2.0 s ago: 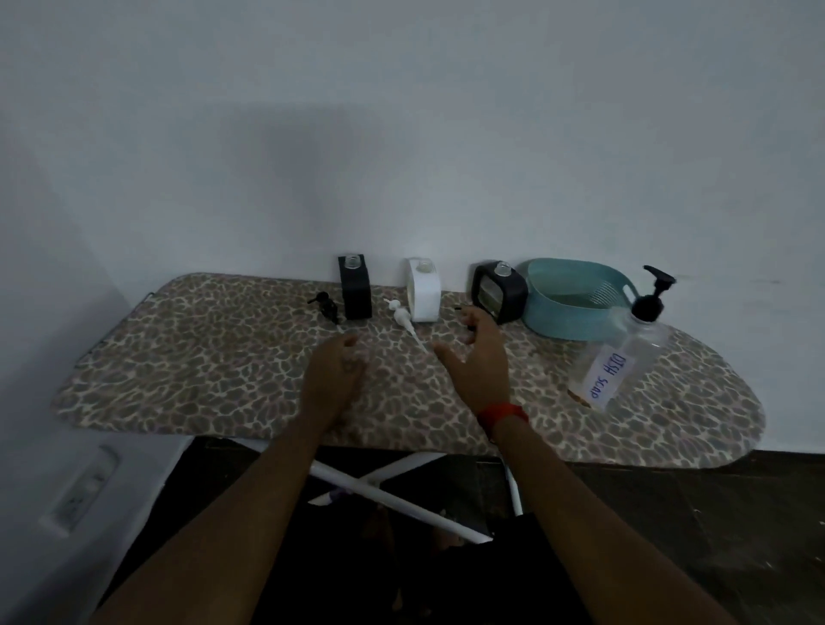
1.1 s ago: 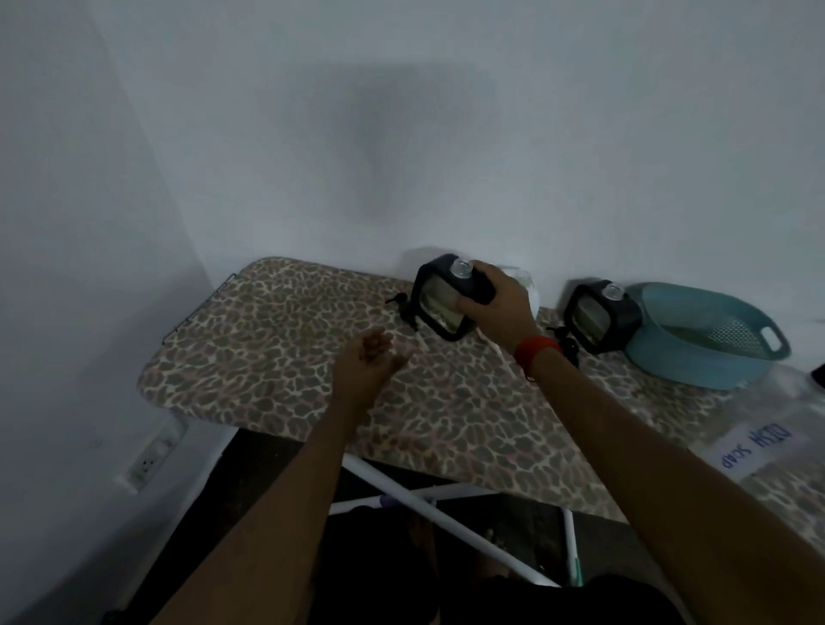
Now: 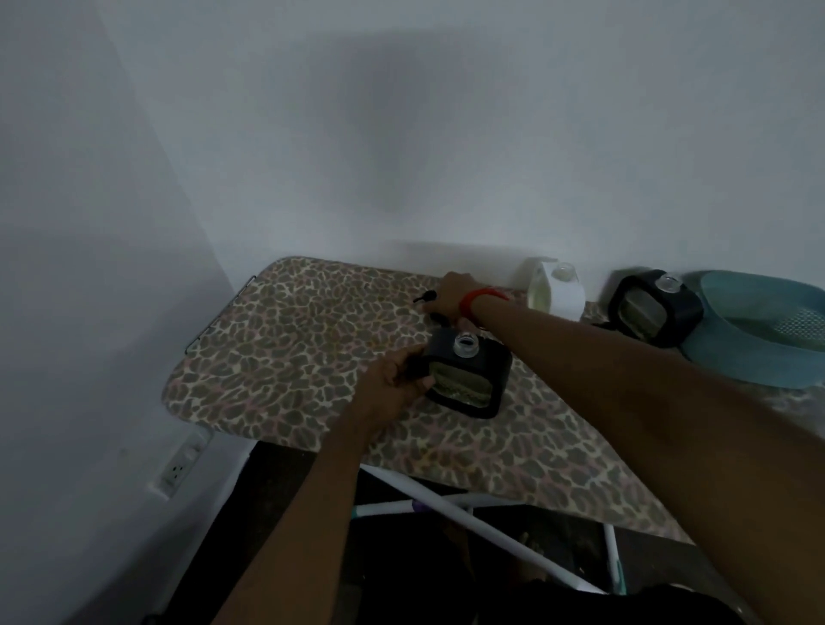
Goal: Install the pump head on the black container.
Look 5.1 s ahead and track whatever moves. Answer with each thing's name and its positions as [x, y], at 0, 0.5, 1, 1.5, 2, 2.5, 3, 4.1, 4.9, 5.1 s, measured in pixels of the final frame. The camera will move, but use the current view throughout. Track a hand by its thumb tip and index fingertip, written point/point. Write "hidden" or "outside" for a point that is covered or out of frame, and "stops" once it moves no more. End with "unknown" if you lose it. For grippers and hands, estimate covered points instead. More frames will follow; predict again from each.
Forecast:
black pump head: [431, 302] [486, 219] [485, 296] [477, 324] [480, 326] [484, 328] [480, 328] [483, 327] [481, 326] [476, 328]
left hand: [434, 377]/[432, 346] [433, 376]/[435, 350] [442, 385]/[438, 351] [515, 405]/[421, 356] [504, 410]/[440, 342] [502, 410]/[439, 347] [503, 414]/[441, 349] [506, 412]/[427, 350] [497, 412]/[438, 349] [480, 410]/[450, 361]
right hand: [423, 304]/[447, 309] [485, 217]/[485, 204] [478, 310]/[480, 294] [465, 350]/[484, 341] [485, 354]/[471, 336] [481, 354]/[468, 333] [486, 353]/[476, 332] [472, 337]/[487, 318] [477, 364]/[488, 343] [495, 393]/[487, 386]

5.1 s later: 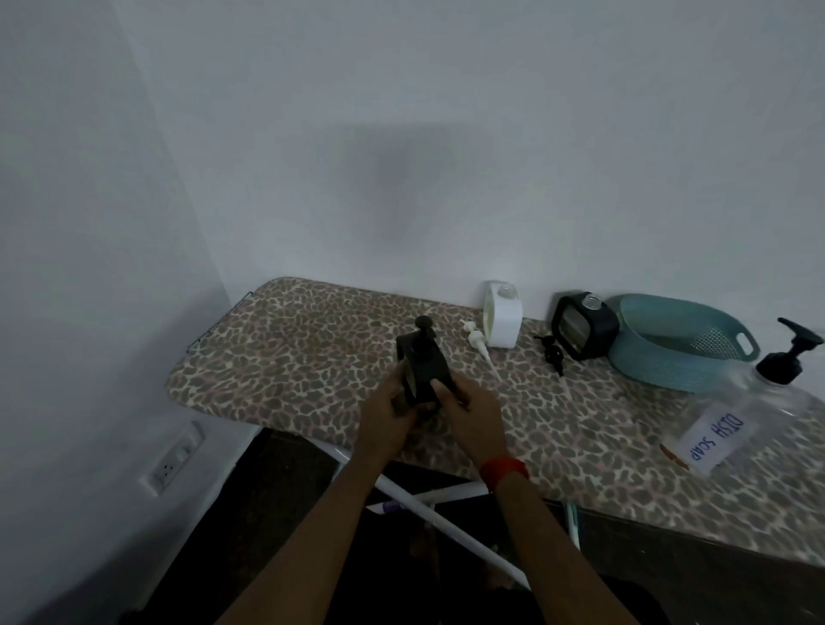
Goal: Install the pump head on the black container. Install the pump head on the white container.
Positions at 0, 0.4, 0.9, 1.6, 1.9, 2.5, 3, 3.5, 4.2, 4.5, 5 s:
black square soap container: [423, 367] [426, 372] [410, 293] stops
black pump head: [424, 330] [426, 331] [407, 258] [417, 261] stops
white square soap container: [503, 314] [503, 314] [503, 314] [503, 314] [505, 302] [495, 295] [453, 386] stops
white pump head: [477, 339] [477, 339] [477, 339] [477, 339] [477, 339] [477, 339] [477, 339] [472, 332] [476, 256] [458, 308] [455, 341]
left hand: [427, 398]/[405, 358] [451, 394]/[422, 374] [429, 318]/[406, 306] [479, 339]/[435, 324] [540, 325]/[488, 299] [498, 303]/[477, 279] [448, 397]/[443, 358] [436, 402]/[424, 371] stops
right hand: [435, 381]/[432, 377] [456, 393]/[449, 389] [472, 395]/[466, 393] [501, 387]/[495, 390] [514, 386]/[509, 397] [515, 387]/[509, 397] [517, 389]/[512, 403] [464, 330]/[491, 326] [474, 268]/[477, 244] [457, 319]/[458, 298] [435, 366]/[459, 347]

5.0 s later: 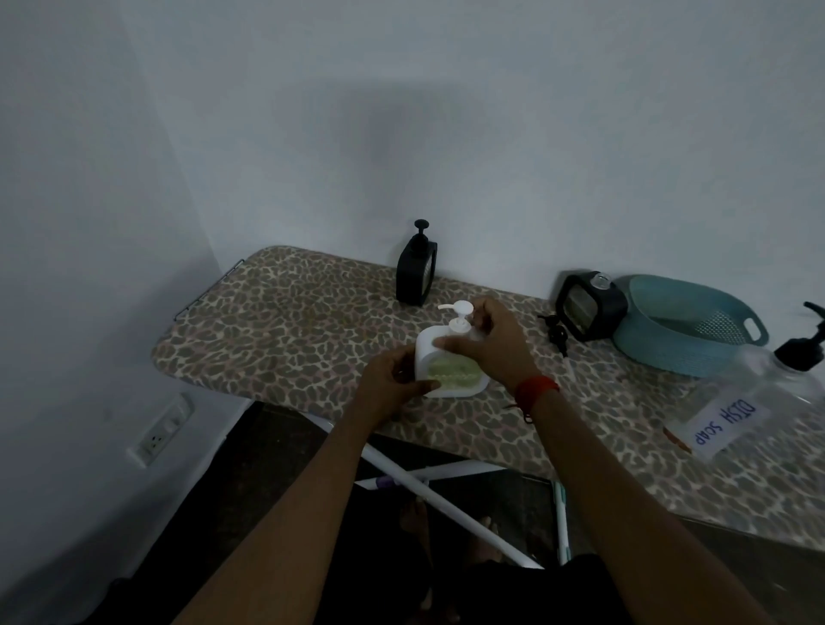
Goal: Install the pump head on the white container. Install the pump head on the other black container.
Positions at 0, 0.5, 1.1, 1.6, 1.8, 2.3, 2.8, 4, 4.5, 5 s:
white square soap container: [450, 362] [447, 363] [449, 362] [450, 361] [450, 362] [451, 361] [452, 359] [485, 281] stops
white pump head: [460, 317] [461, 315] [462, 316] [461, 317] [462, 317] [459, 322] [461, 320] [491, 248] stops
right hand: [439, 342]/[464, 323] [428, 334]/[455, 326] [432, 337]/[454, 320] [446, 338]/[452, 319] [446, 338]/[455, 322] [467, 317]/[467, 301] [465, 366]/[469, 312] [497, 298]/[531, 287] [583, 301]/[615, 298] [600, 299]/[609, 299]

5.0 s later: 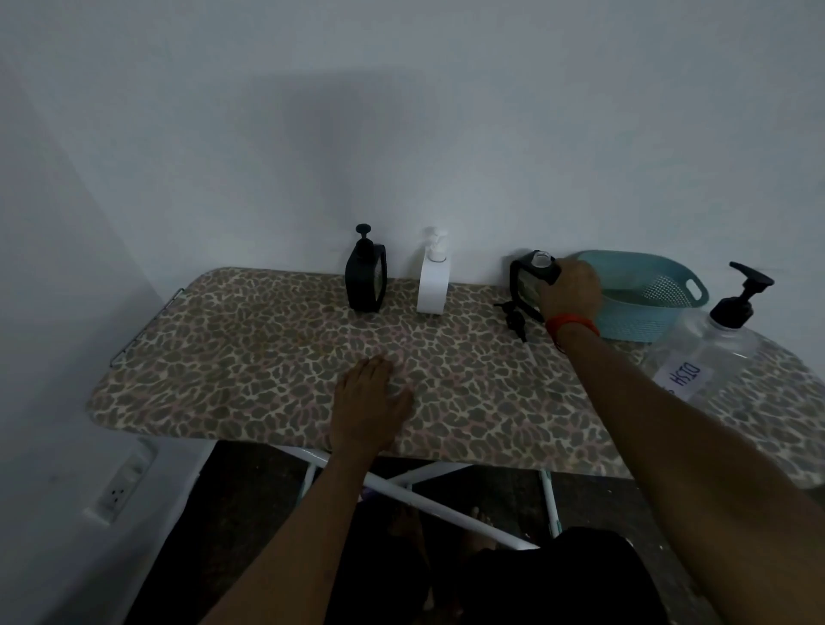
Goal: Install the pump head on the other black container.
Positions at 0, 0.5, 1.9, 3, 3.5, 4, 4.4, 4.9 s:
black square soap container: [534, 285] [465, 309] [421, 351] stops
black pump head: [514, 318] hidden [488, 278] [424, 311] stops
left hand: [408, 389]/[387, 359] [413, 393]/[382, 359] [449, 382]/[394, 329] stops
right hand: [549, 280]/[558, 279] [482, 310]/[497, 285] [480, 278]/[485, 281] [398, 338]/[409, 307] [398, 337]/[423, 327] [411, 342]/[417, 309] [405, 335]/[435, 333] [411, 335]/[424, 324]

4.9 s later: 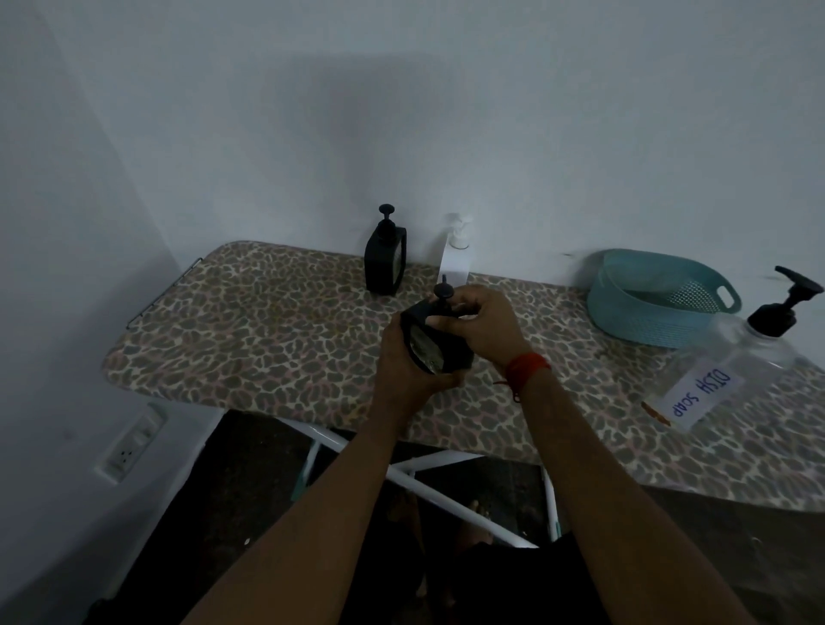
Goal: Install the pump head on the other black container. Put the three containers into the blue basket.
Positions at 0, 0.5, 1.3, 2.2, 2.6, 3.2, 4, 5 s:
black square soap container: [436, 339] [432, 339] [437, 338] [438, 338] [436, 338] [437, 339] [466, 307] [635, 257]
black pump head: [443, 296] [444, 296] [445, 297] [438, 303] [434, 304] [444, 297] [484, 267] [668, 221]
left hand: [462, 377]/[416, 315] [463, 372]/[418, 311] [464, 372]/[420, 315] [473, 370]/[411, 317] [461, 380]/[412, 316] [461, 379]/[418, 313] [458, 374]/[424, 320] [534, 363]/[500, 323]
right hand: [429, 319]/[442, 310] [430, 314]/[441, 302] [458, 307]/[459, 302] [526, 394]/[528, 377] [511, 327]/[512, 317] [436, 284]/[452, 285] [454, 302]/[485, 296] [638, 241]/[661, 247]

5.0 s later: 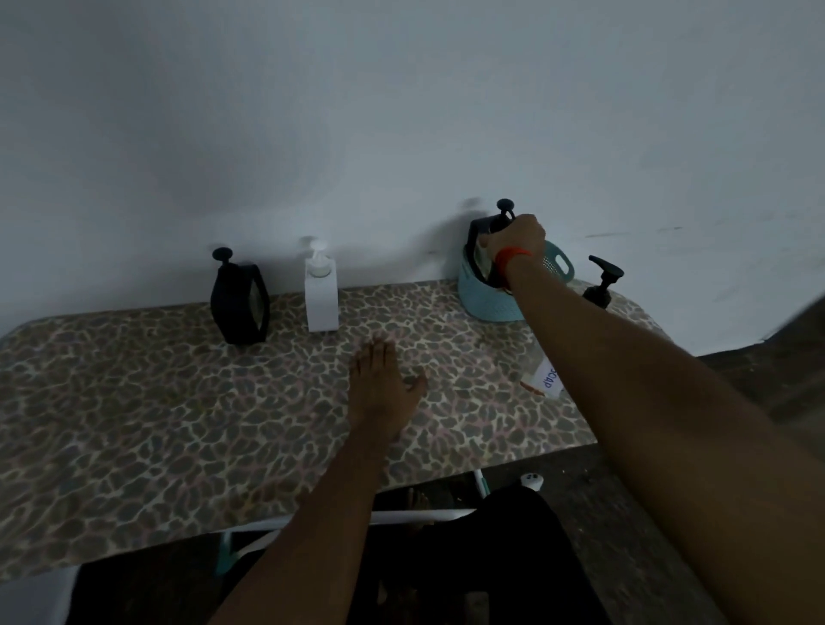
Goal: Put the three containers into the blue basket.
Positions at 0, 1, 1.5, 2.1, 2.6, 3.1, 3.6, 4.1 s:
white square soap container: [321, 298] [321, 298] [317, 302] [362, 267] [525, 178] [546, 240] [530, 263] [528, 264]
white pump head: [318, 258] [318, 258] [315, 253] [362, 215] [524, 123] [540, 203] [521, 239] [514, 244]
black square soap container: [486, 250] [494, 267] stops
black pump head: [505, 211] [498, 242] stops
left hand: [424, 373]/[384, 339] [409, 378]/[369, 343] [345, 382]/[302, 352] [385, 366]/[340, 329] [459, 328]/[420, 299] [460, 333]/[422, 306] [467, 334]/[427, 304] [500, 311]/[478, 298]
right hand: [485, 236]/[505, 236] [387, 293]/[422, 250] [290, 280]/[327, 267] [341, 255]/[364, 238] [501, 164]/[530, 143] [522, 232]/[547, 221] [508, 263]/[523, 262] [523, 274]/[517, 263]

